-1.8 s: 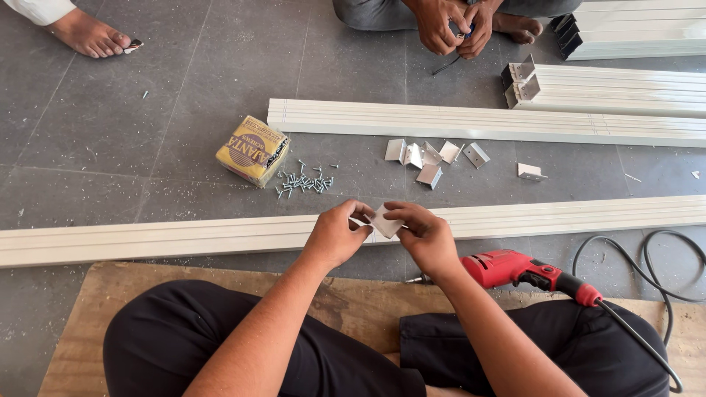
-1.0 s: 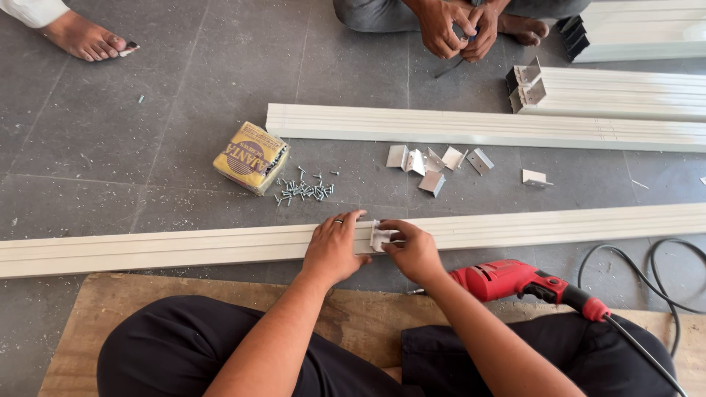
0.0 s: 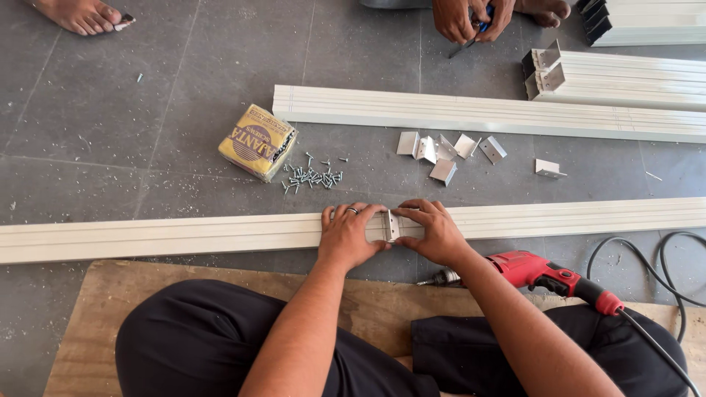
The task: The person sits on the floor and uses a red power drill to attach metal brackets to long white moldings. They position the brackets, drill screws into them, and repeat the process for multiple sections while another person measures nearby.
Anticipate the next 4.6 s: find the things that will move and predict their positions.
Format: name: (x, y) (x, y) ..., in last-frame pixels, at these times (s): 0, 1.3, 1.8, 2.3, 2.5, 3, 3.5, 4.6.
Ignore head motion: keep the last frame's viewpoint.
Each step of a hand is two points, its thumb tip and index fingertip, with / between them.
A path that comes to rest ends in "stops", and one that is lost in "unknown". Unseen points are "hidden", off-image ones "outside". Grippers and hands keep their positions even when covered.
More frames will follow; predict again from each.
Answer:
red corded power drill: (523, 268) (523, 268) (539, 270) outside (567, 165) (499, 193) (474, 210) (476, 222)
small metal screw: hidden hidden hidden hidden hidden hidden (351, 160) (349, 177)
left hand: (388, 251)/(383, 209) (389, 251)/(383, 211) (386, 249)/(365, 188) (355, 201)/(329, 168) (327, 182)/(317, 160) (322, 157)/(322, 156) (338, 167)/(342, 160) (347, 178)/(354, 173)
right hand: (401, 243)/(394, 209) (535, 238)/(562, 258) (574, 259)/(595, 302) outside/(701, 128) (583, 207)/(553, 157) (522, 229)/(482, 201) (507, 239)/(463, 214) (509, 246)/(470, 227)

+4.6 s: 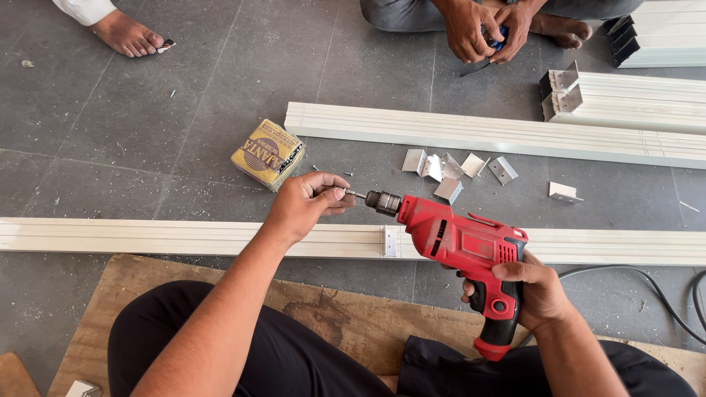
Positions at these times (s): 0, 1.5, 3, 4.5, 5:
red corded power drill: (466, 241) (483, 231) (522, 215) (423, 214) (422, 215)
small metal screw: (343, 190) (391, 149) (402, 222) hidden hidden
left hand: (341, 191)/(349, 186) (389, 268)/(383, 229) stops
right hand: (500, 269)/(465, 247) (504, 251)/(480, 227) (535, 242)/(550, 215) (402, 242)/(418, 203) (407, 243)/(422, 202)

